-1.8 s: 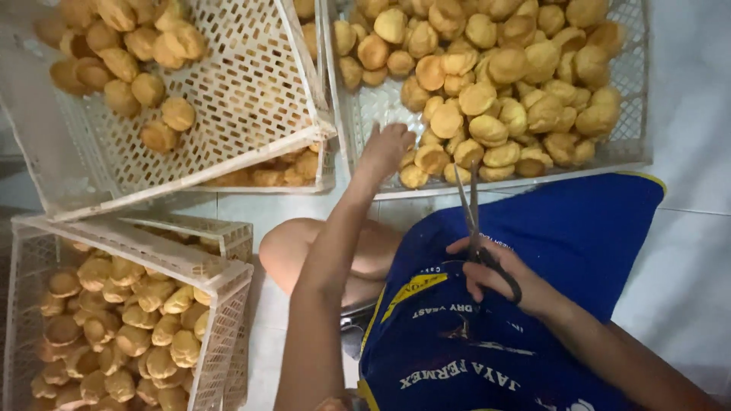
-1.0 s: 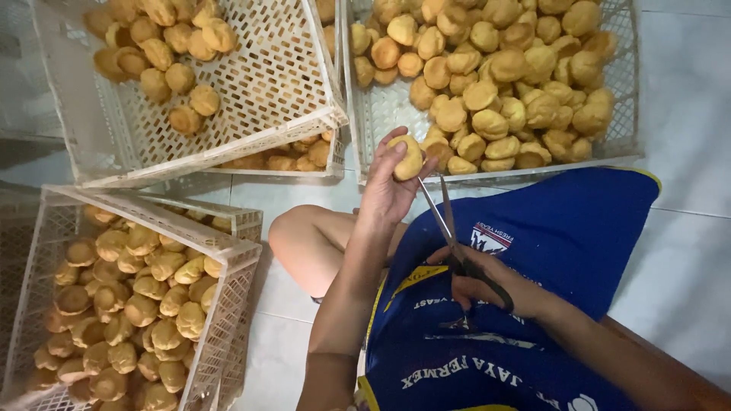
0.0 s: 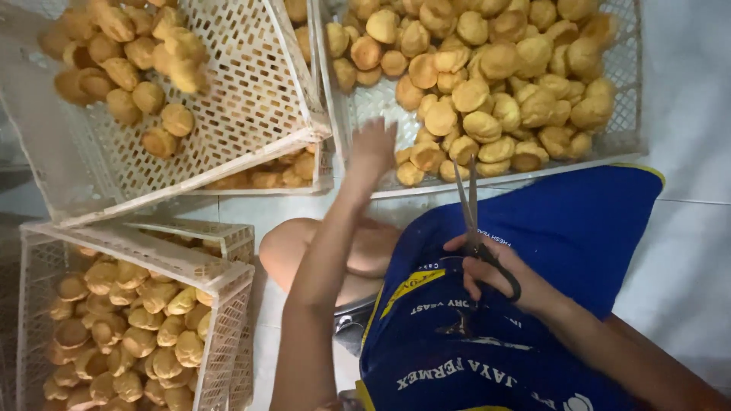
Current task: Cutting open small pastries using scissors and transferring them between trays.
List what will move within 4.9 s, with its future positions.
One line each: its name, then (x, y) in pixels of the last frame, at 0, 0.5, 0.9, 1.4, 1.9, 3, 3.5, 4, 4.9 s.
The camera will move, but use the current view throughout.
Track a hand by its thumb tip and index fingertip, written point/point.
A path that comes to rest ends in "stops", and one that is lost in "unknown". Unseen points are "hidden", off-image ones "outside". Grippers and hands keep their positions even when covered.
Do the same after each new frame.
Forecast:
black-handled scissors: (473, 240) (464, 247) (450, 266) (451, 266) (444, 258) (452, 262) (448, 250) (467, 237) (452, 266)
small golden pastry: (188, 75) (178, 96) stops
small golden pastry: hidden (399, 168) (388, 171) (399, 191) (402, 197) (231, 99) stops
small golden pastry: hidden hidden hidden hidden (404, 166) (399, 157) (421, 191) (175, 76) hidden
left hand: (387, 159)/(393, 125) (404, 171)/(395, 153) (396, 144)/(391, 132) (415, 172)/(409, 151) (439, 214)/(399, 141) (403, 149)/(399, 126) (428, 194)/(423, 161) (339, 108)/(336, 75) (391, 148)/(398, 129)
right hand: (468, 260)/(449, 247) (456, 271)/(442, 253) (441, 293)/(427, 266) (444, 293)/(427, 266) (443, 284)/(428, 272) (446, 292)/(427, 265) (441, 279)/(424, 251) (461, 254)/(439, 241) (448, 297)/(428, 268)

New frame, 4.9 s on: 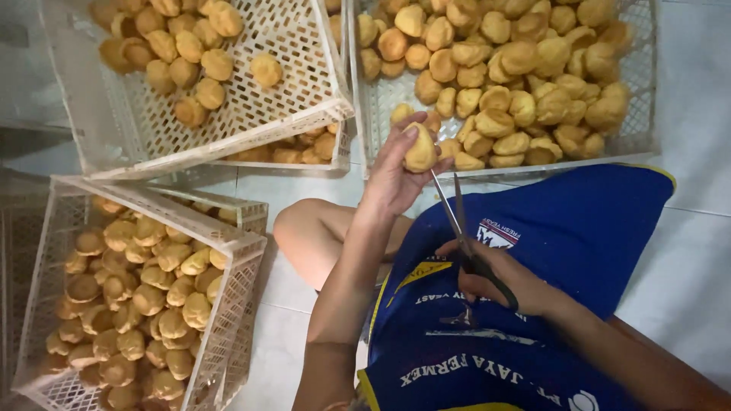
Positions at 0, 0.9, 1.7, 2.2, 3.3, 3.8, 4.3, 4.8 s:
black-handled scissors: (465, 248) (494, 218) (454, 243) (451, 241) (475, 246) (465, 240) (496, 224) (477, 236)
small golden pastry: (418, 148) (207, 32) (223, 30) stops
small golden pastry: hidden hidden (407, 149) (417, 182) hidden outside stops
small golden pastry: hidden hidden hidden hidden (439, 140) (428, 172) (197, 0) hidden
left hand: (413, 127)/(420, 112) (407, 110)/(411, 83) (408, 139)/(409, 118) (437, 199)/(428, 158) (447, 132)/(435, 105) (442, 183)/(428, 144) (444, 110)/(429, 75) (422, 139)/(408, 125)
right hand: (459, 277)/(440, 249) (487, 231)/(465, 222) (449, 277)/(430, 252) (445, 277)/(432, 252) (466, 274)/(449, 248) (454, 269)/(444, 247) (487, 247)/(473, 231) (464, 256)/(454, 240)

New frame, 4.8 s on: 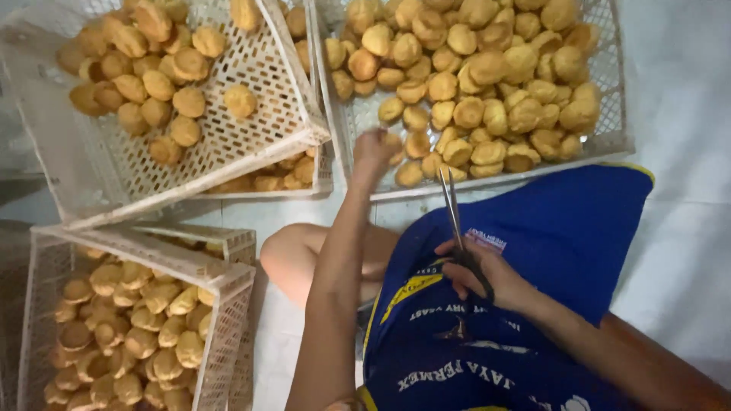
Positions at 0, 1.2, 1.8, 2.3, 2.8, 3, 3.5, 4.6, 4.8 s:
black-handled scissors: (460, 245) (450, 249) (463, 246) (449, 261) (448, 247) (445, 249) (472, 236) (450, 261) (449, 247)
small golden pastry: (389, 146) (266, 118) (119, 99) stops
small golden pastry: (391, 110) (391, 110) (388, 137) (392, 169) (423, 192) (410, 184) (158, 113) stops
small golden pastry: hidden (415, 141) (415, 141) (415, 141) (415, 141) (415, 141) hidden (389, 176) (411, 187)
left hand: (402, 148)/(388, 135) (282, 106)/(244, 90) (399, 129)/(395, 125) (379, 146)/(395, 139) (412, 170)/(426, 165) (401, 161)/(410, 154) (418, 160)/(440, 153) (398, 163)/(394, 143) (433, 188)/(421, 158)
right hand: (449, 266)/(438, 251) (455, 277)/(428, 257) (453, 267)/(442, 248) (441, 291)/(422, 268) (440, 276)/(424, 252) (441, 277)/(429, 253) (465, 259)/(452, 245) (446, 290)/(424, 270) (444, 275)/(424, 255)

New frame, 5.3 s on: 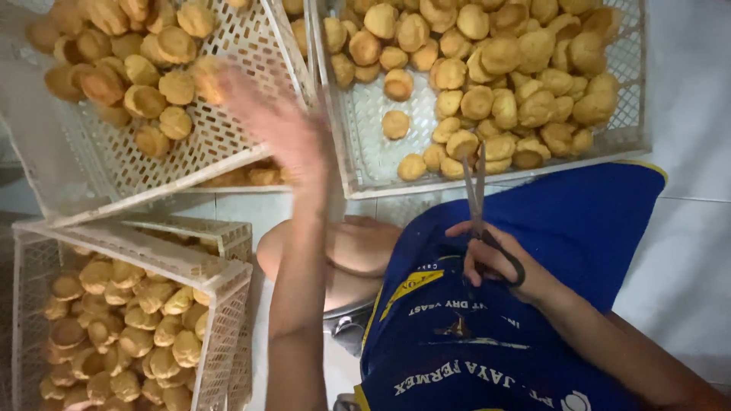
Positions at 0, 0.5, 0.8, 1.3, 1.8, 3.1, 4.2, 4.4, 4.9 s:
black-handled scissors: (477, 226) (464, 241) (449, 254) (448, 247) (486, 220) (450, 258) (495, 235) (472, 240) (452, 253)
small golden pastry: (395, 124) (406, 137) (399, 158) (420, 187) (162, 48) hidden hidden hidden hidden
small golden pastry: (411, 168) (411, 168) (411, 168) (411, 168) (411, 168) (402, 175) (203, 70) stops
small golden pastry: (397, 85) (397, 85) (397, 85) (397, 85) (397, 85) (397, 85) (403, 108) (395, 119) (402, 158)
left hand: (326, 74)/(273, 59) (409, 141)/(400, 116) (404, 151)/(397, 127) (437, 197)/(424, 164) (408, 150)/(409, 121) (415, 171)/(403, 143) (403, 110)/(390, 96) (385, 135)/(387, 95) (410, 150)/(404, 124)
right hand: (473, 244)/(449, 232) (456, 266)/(442, 245) (447, 284)/(427, 261) (439, 270)/(423, 250) (479, 228)/(462, 218) (449, 285)/(426, 266) (485, 255)/(467, 244) (466, 264)/(450, 246) (450, 287)/(430, 261)

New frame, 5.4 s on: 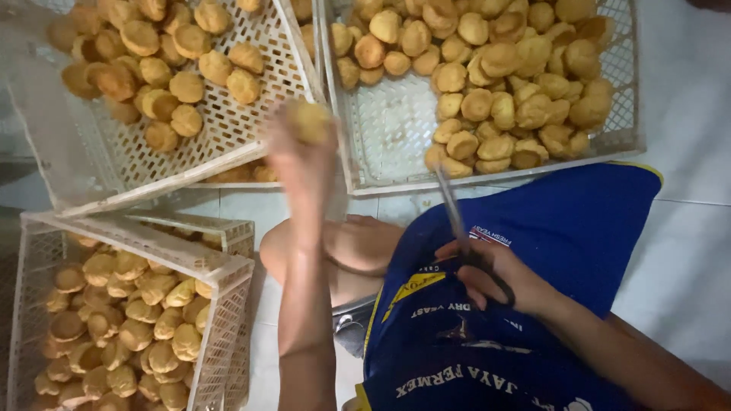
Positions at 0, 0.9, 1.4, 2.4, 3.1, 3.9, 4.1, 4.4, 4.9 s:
black-handled scissors: (465, 249) (480, 243) (449, 271) (453, 257) (477, 243) (452, 251) (454, 250) (488, 231) (468, 249)
small golden pastry: (447, 130) (437, 127) (387, 179) (306, 122) (224, 139) stops
small golden pastry: hidden hidden hidden (448, 149) (422, 133) (419, 193) (409, 181) (159, 64) hidden
left hand: (331, 116)/(286, 94) (451, 130)/(422, 110) (383, 155)/(392, 142) (321, 111)/(294, 90) (411, 130)/(414, 109) (442, 198)/(435, 162) (436, 199)/(421, 153) (395, 123)/(376, 93) (414, 139)/(414, 126)
right hand: (462, 270)/(443, 254) (473, 269)/(461, 249) (445, 301)/(426, 270) (451, 284)/(432, 264) (468, 270)/(455, 248) (445, 277)/(428, 258) (448, 281)/(436, 263) (482, 239)/(463, 232) (462, 273)/(443, 253)

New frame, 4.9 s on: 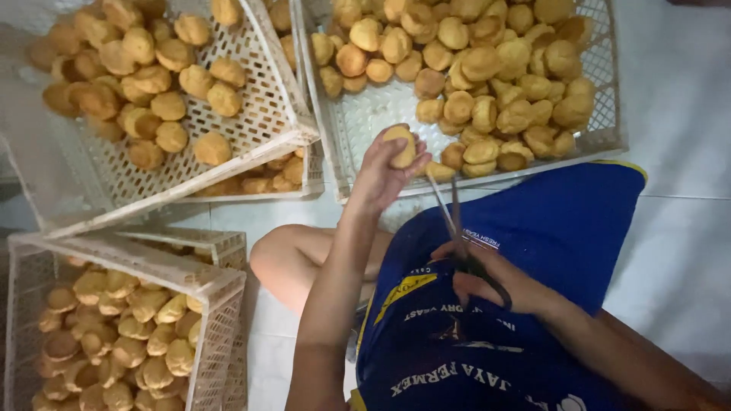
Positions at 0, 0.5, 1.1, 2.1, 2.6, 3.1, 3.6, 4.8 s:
black-handled scissors: (460, 249) (446, 259) (469, 237) (447, 262) (447, 251) (482, 240) (465, 253) (478, 230)
small golden pastry: (399, 146) (399, 176) (253, 99) hidden hidden hidden hidden hidden
small golden pastry: (413, 163) (413, 163) (413, 163) (395, 170) (402, 189) hidden hidden hidden
small golden pastry: (440, 171) (440, 171) (440, 171) (440, 171) (440, 171) (422, 177) (407, 182) hidden
left hand: (403, 140)/(402, 125) (403, 169)/(403, 145) (294, 91)/(223, 81) (386, 152)/(392, 139) (412, 180)/(404, 159) (391, 176)/(412, 153) (391, 167)/(404, 130) (412, 123)/(412, 85)
right hand: (455, 273)/(436, 253) (443, 290)/(422, 267) (475, 264)/(444, 245) (444, 292)/(424, 270) (441, 283)/(428, 261) (464, 264)/(460, 237) (456, 284)/(439, 252) (471, 247)/(456, 235)

